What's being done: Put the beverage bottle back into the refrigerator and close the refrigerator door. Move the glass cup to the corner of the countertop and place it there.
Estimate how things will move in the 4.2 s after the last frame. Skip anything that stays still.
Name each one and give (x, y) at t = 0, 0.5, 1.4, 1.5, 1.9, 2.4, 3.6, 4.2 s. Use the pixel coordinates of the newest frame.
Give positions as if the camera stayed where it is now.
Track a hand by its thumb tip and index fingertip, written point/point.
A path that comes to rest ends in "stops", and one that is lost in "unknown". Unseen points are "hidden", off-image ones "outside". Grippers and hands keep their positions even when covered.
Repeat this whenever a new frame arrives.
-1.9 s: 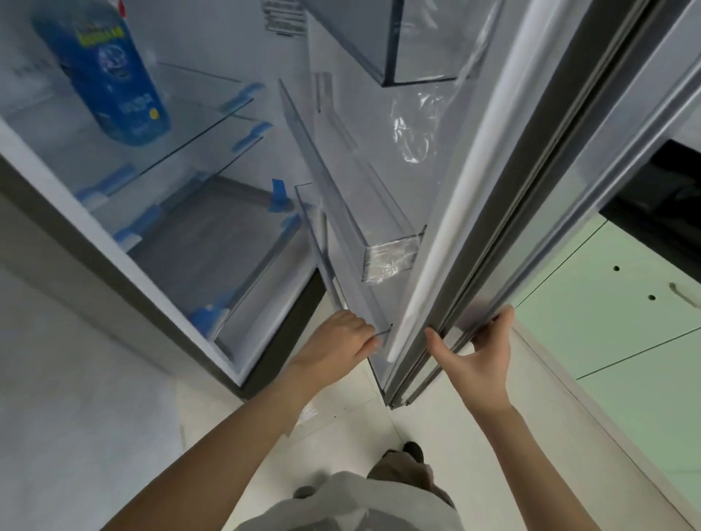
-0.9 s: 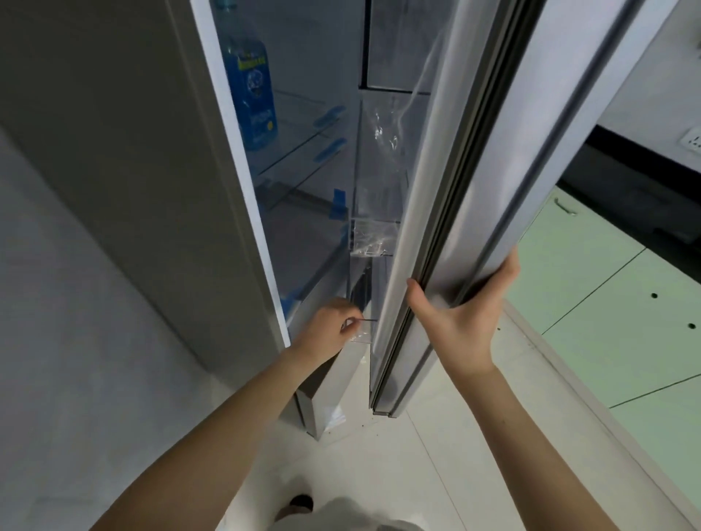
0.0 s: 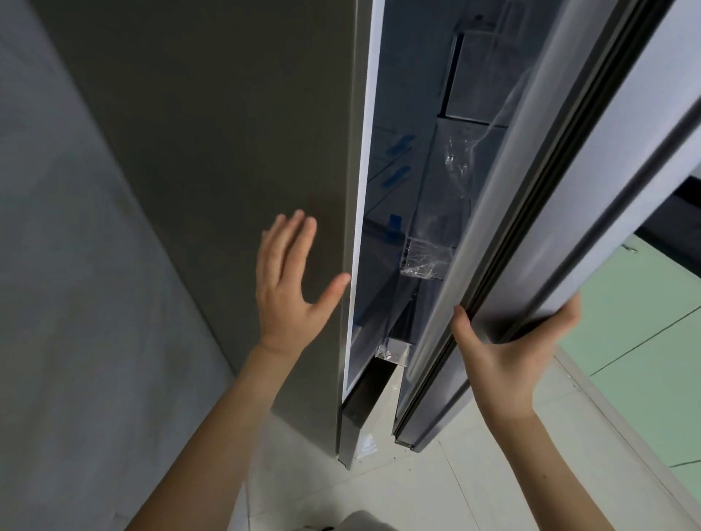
gray refrigerator door: (542, 203) (486, 183) (411, 191) (412, 196) (430, 203) (430, 203) (430, 203) hidden
left hand: (343, 266)/(308, 220) (326, 254)/(297, 213) (324, 259)/(298, 216) (323, 262)/(301, 219) (370, 303)/(365, 281) (512, 394)/(523, 356) outside outside
right hand: (453, 315)/(543, 275) (400, 289)/(485, 252) (358, 277)/(421, 235) (363, 280)/(422, 237) (430, 289)/(441, 251) (568, 392)/(582, 360) outside outside

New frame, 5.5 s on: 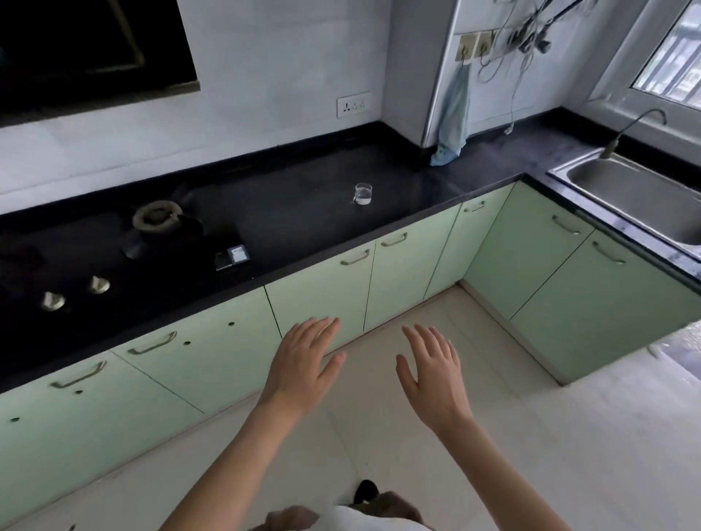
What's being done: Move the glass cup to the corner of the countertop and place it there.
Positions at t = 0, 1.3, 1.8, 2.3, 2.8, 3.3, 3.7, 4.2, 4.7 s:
small clear glass cup: (363, 194) (363, 194) (363, 194) (363, 192) (363, 192) (362, 176) (359, 160) (326, 153) (267, 171)
left hand: (341, 351)/(336, 324) (343, 178)/(339, 173) (358, 181)/(342, 168) (365, 193)/(353, 182) (363, 191)/(354, 182) (359, 177)/(354, 172) (352, 160)/(351, 160) (316, 152)/(316, 155) (259, 172)/(261, 174)
right hand: (402, 355)/(406, 333) (368, 195)/(371, 168) (370, 187)/(364, 164) (367, 194)/(360, 184) (367, 194)/(360, 184) (364, 179)/(361, 169) (359, 163)/(359, 150) (326, 157)/(327, 139) (283, 169)/(272, 154)

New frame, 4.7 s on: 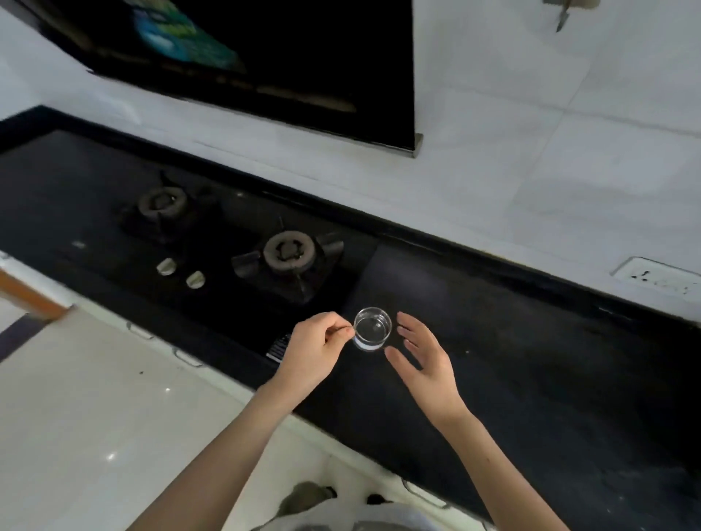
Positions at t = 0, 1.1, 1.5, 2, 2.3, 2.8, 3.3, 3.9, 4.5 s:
small clear glass cup: (371, 328) (22, 448) outside outside outside outside outside outside outside
left hand: (350, 330)/(351, 334) outside outside outside outside outside outside outside outside
right hand: (386, 350)/(396, 315) (7, 476)/(1, 444) outside outside outside outside outside outside outside

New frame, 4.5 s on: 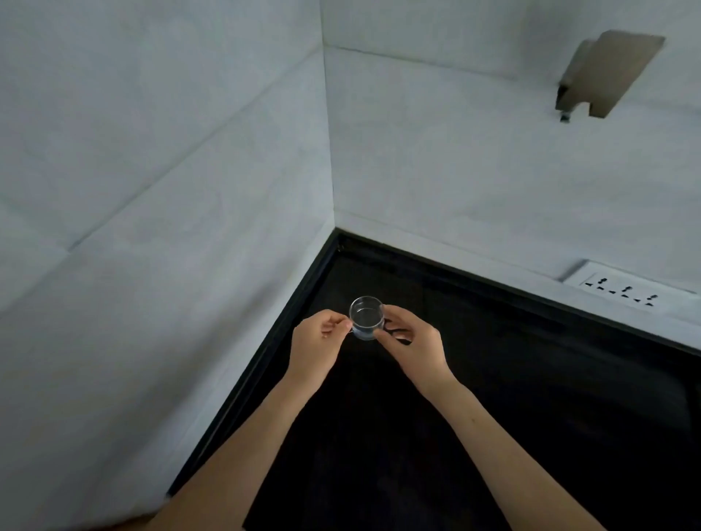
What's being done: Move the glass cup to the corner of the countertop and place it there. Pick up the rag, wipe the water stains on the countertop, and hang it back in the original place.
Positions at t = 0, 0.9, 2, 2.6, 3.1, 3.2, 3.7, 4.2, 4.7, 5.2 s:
small clear glass cup: (367, 316) (347, 261) (347, 251) (347, 261) (347, 261) (347, 261) hidden hidden hidden hidden
left hand: (348, 321)/(351, 320) (338, 260)/(340, 260) (350, 253)/(346, 248) (459, 381)/(457, 332) outside outside unknown
right hand: (374, 332)/(375, 308) (356, 263)/(353, 246) (389, 254)/(387, 242) (554, 433)/(562, 395) outside outside unknown

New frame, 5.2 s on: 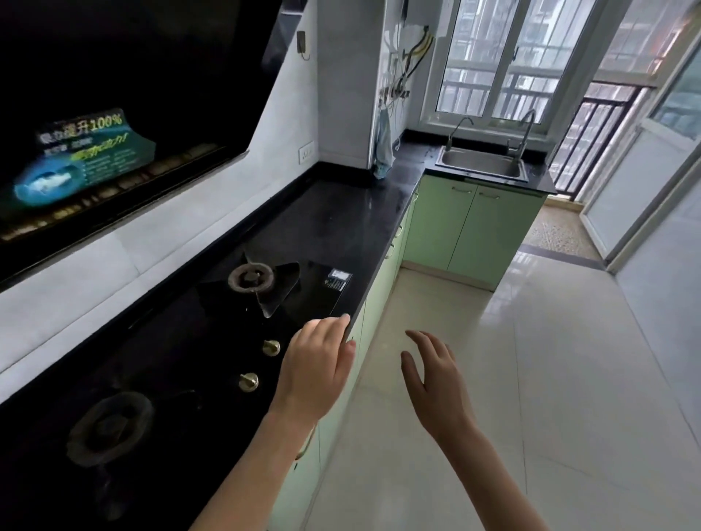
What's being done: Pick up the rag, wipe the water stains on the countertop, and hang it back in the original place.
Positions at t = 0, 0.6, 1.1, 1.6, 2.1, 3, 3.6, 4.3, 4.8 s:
light blue rag: (382, 146) (382, 146) (382, 146) (382, 146) (382, 146) (380, 146) (382, 136) (389, 182) (386, 204)
left hand: (350, 337)/(347, 319) (380, 246)/(375, 243) (426, 187)/(418, 188) (414, 165)/(407, 167) (401, 145)/(393, 149) (391, 118)/(381, 119) (390, 106)/(390, 111) (389, 153)/(392, 155) (380, 183)/(372, 180)
right hand: (407, 354)/(406, 332) (414, 256)/(412, 251) (457, 195)/(453, 189) (439, 172)/(436, 167) (421, 150)/(418, 146) (391, 122)/(386, 118) (393, 109)/(400, 111) (393, 149)/(390, 148) (384, 184)/(381, 181)

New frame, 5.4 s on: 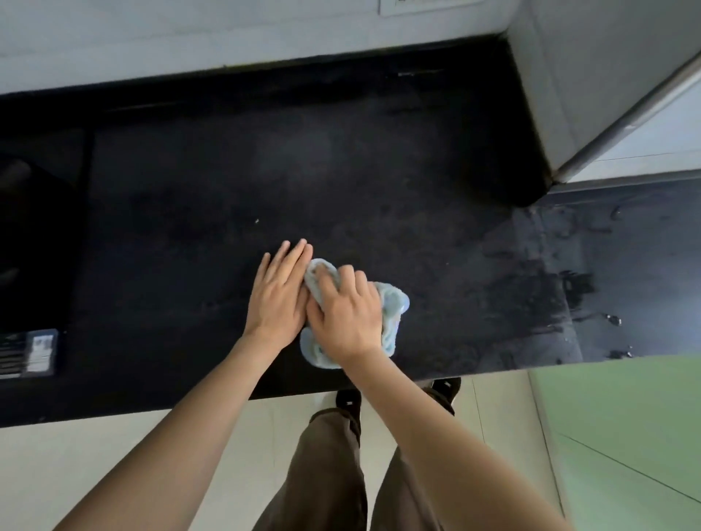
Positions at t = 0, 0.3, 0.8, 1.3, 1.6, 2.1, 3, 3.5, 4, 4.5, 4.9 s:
light blue rag: (353, 313) (475, 310) (345, 313) (468, 258) (380, 277) (430, 195) (422, 196) (394, 192) (360, 197) (361, 198) (340, 243)
left hand: (309, 281)/(305, 249) (303, 282)/(302, 252) (293, 277)/(298, 248) (303, 276)/(305, 248) (325, 238)/(327, 207) (345, 184)/(347, 164) (343, 183)/(348, 158) (331, 191)/(336, 170) (237, 219)/(239, 193) (223, 217)/(238, 192) (216, 217)/(235, 194)
right hand: (316, 294)/(326, 274) (445, 282)/(456, 263) (299, 296)/(309, 278) (444, 226)/(457, 212) (339, 250)/(344, 236) (397, 164)/(400, 150) (387, 170)/(380, 156) (353, 173)/(352, 160) (313, 171)/(320, 159) (310, 166)/(315, 154) (282, 228)/(275, 213)

